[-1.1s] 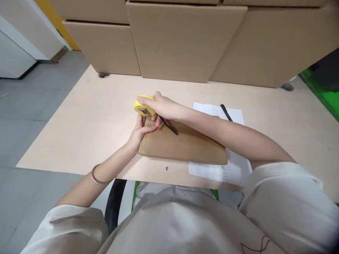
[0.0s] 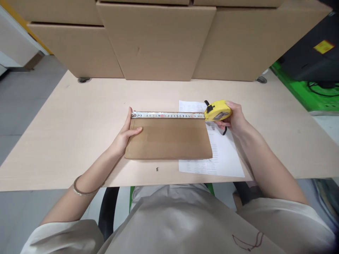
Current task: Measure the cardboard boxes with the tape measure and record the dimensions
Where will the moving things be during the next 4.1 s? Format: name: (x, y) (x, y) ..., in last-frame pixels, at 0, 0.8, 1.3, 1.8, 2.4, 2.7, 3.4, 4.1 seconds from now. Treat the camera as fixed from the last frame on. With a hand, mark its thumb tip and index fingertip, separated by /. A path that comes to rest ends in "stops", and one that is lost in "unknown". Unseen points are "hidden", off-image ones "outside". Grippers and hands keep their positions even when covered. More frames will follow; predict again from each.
yellow tape measure: (218, 111) (164, 107) (131, 115) (174, 128) stops
black pen: (208, 104) (208, 104) (208, 104) (208, 104) (218, 107) (241, 124) stops
left hand: (145, 125)/(128, 107) (145, 126)/(130, 105) (147, 137)/(149, 117) (142, 138)/(131, 104) (141, 125)/(135, 108) stops
right hand: (219, 100)/(214, 113) (152, 103)/(168, 109) (119, 125)/(134, 116) (168, 140)/(171, 116) (214, 114)/(218, 122) (210, 125)/(218, 127) (207, 133)/(218, 133) (207, 132)/(219, 133)

